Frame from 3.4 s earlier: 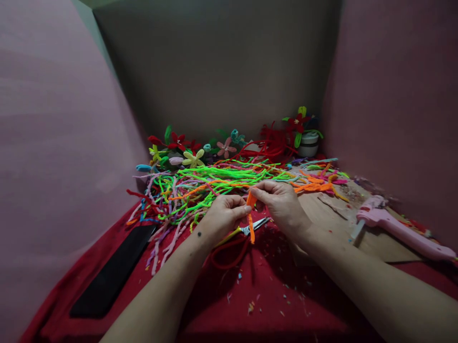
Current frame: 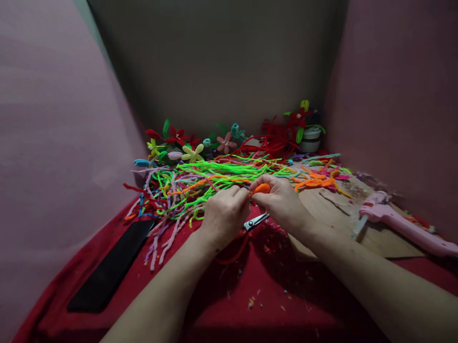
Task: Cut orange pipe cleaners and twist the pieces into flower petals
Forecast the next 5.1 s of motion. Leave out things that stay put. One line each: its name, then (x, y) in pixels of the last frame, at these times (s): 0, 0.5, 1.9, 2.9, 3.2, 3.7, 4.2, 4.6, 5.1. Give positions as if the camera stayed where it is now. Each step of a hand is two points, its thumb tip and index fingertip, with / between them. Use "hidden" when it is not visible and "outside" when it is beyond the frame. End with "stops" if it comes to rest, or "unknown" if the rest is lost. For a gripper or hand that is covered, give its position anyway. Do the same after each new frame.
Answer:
folded orange pipe cleaner petal: (259, 189) (257, 186) (259, 185) (265, 173) (264, 174) (265, 176) (264, 180) stops
red and yellow handled scissors: (246, 226) (246, 226) (246, 226) (242, 229) (232, 219) (228, 199) (236, 204) stops
left hand: (248, 200)/(248, 206) (243, 194)/(243, 196) (245, 193)/(246, 195) (232, 236)/(238, 233) (221, 228)/(227, 221) (218, 220)/(228, 192) (226, 224)/(233, 197) (227, 222)/(234, 198) (223, 224)/(235, 202)
right hand: (255, 198)/(253, 191) (248, 194)/(247, 194) (249, 192)/(250, 191) (260, 177)/(262, 175) (258, 176)/(262, 176) (257, 180)/(261, 178) (254, 187)/(257, 182) (253, 186)/(258, 182) (253, 189)/(264, 185)

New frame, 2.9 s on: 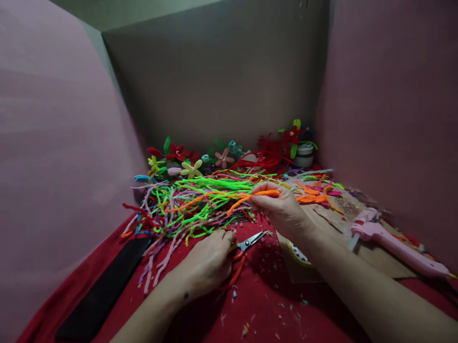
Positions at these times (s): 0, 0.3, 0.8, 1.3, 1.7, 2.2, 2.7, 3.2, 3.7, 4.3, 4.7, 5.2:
folded orange pipe cleaner petal: (259, 194) (258, 195) (260, 197) (258, 200) (258, 201) (257, 202) (256, 203) (257, 201) (257, 200) (257, 200) (256, 203) (257, 197)
red and yellow handled scissors: (239, 248) (229, 237) (225, 218) (233, 222) (232, 224) (233, 226) (232, 229) (231, 225) (233, 227) (234, 231) (234, 230) (230, 225)
left hand: (228, 256)/(235, 252) (218, 246)/(224, 239) (214, 239)/(224, 211) (223, 243)/(229, 215) (224, 241)/(231, 216) (220, 243)/(231, 219) (225, 247)/(235, 225) (220, 243)/(230, 220) (219, 246)/(229, 225) (220, 251)/(229, 241) (223, 249)/(233, 232) (226, 245)/(233, 231)
right hand: (254, 198)/(256, 195) (252, 197)/(256, 196) (252, 200)/(255, 198) (249, 207)/(252, 202) (248, 206)/(253, 202) (248, 210)/(258, 205) (248, 210)/(257, 205) (250, 207)/(257, 203) (251, 207)/(256, 204) (251, 209)/(256, 205) (250, 212)/(257, 208) (253, 205)/(257, 202)

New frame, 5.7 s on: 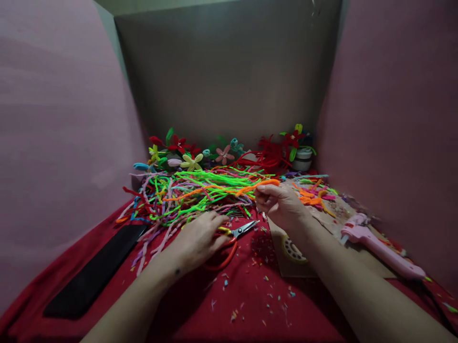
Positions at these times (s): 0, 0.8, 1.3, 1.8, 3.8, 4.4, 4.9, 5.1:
folded orange pipe cleaner petal: (262, 184) (254, 199) (257, 194) (247, 199) (294, 183) (289, 197) stops
long orange pipe cleaner: (203, 190) (203, 190) (203, 190) (203, 190) (203, 190) (203, 190) (203, 190) (218, 185)
left hand: (230, 232)/(231, 222) (239, 213)/(239, 218) (241, 214)/(243, 215) (238, 203)/(253, 219) (290, 186)/(280, 194) (231, 181)/(230, 185) (209, 188)/(214, 187) (212, 190)/(218, 190)
right hand: (259, 190)/(262, 191) (247, 208)/(254, 211) (250, 196)/(256, 206) (244, 199)/(251, 208) unknown

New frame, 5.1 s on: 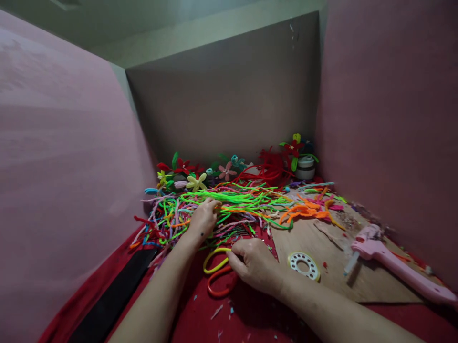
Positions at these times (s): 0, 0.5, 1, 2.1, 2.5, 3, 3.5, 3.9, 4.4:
red and yellow handled scissors: (223, 269) (223, 269) (223, 269) (223, 269) (223, 269) (223, 269) (237, 257) (241, 247) (232, 219)
long orange pipe cleaner: (219, 207) (203, 205) (176, 189) (235, 264) (207, 278) (208, 280) (265, 281) (232, 277) (244, 274)
left hand: (216, 210)/(222, 208) (196, 205)/(199, 204) (174, 194)/(176, 191) (256, 232)/(256, 226) (250, 223)/(244, 229) (242, 226)/(243, 230) (236, 259)/(232, 260) (236, 260)/(240, 250) (227, 229)/(237, 216)
right hand: (230, 253)/(240, 267) (230, 253)/(238, 266) (230, 243)/(233, 257) (260, 199)/(255, 201) (249, 212)/(247, 214) (248, 213)/(248, 218) (261, 199)/(265, 208) (256, 205)/(257, 211) (258, 203)/(262, 211)

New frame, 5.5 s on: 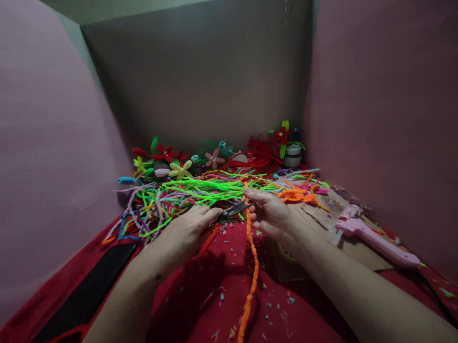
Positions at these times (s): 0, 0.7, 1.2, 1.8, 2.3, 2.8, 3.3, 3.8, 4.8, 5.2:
red and yellow handled scissors: (223, 217) (222, 218) (212, 208) (216, 218) (218, 217) (219, 216) (218, 215) (218, 216) (218, 214) (220, 212)
long orange pipe cleaner: (255, 259) (254, 261) (233, 261) (230, 256) (229, 254) (229, 253) (230, 253) (228, 253) (250, 191) (252, 190)
left hand: (213, 224)/(225, 218) (214, 226)/(223, 227) (207, 217)/(216, 212) (207, 224)/(218, 220) (207, 225)/(217, 213) (209, 225)/(217, 213) (208, 225)/(217, 212) (201, 228)/(215, 214) (196, 232)/(213, 212) (200, 231)/(214, 210)
right hand: (244, 192)/(247, 200) (244, 192)/(248, 200) (247, 189)/(251, 196) (247, 186)/(253, 194) (249, 185)/(255, 194) (249, 185)/(255, 194) (249, 185)/(255, 194) (249, 187)/(253, 194) (252, 185)/(256, 191) (253, 185)/(255, 190)

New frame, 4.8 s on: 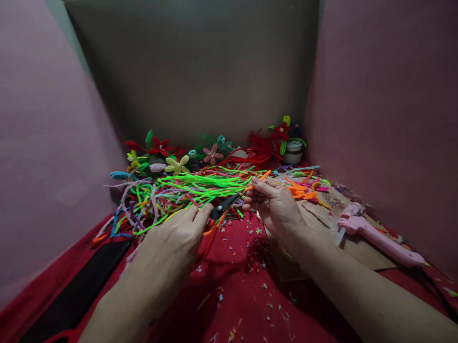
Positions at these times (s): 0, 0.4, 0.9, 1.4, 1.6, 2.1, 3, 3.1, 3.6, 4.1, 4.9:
red and yellow handled scissors: (217, 212) (219, 209) (221, 207) (221, 211) (222, 210) (223, 207) (227, 208) stops
long orange pipe cleaner: (250, 188) (252, 186) (255, 182) (253, 182) (257, 180) (261, 181) (252, 194) stops
left hand: (193, 230)/(211, 209) (197, 229)/(213, 207) (199, 224)/(213, 202) (214, 224)/(223, 211) (213, 223)/(221, 207) (206, 225)/(217, 203) (209, 223)/(220, 204) (210, 223)/(220, 204) (212, 224)/(220, 207) (211, 223)/(221, 204) (214, 222)/(223, 204)
right hand: (253, 181)/(257, 187) (254, 181)/(256, 187) (254, 182)/(254, 187) (253, 181)/(251, 185) (252, 180)/(255, 185) (253, 183)/(258, 190) (256, 192)/(256, 193) stops

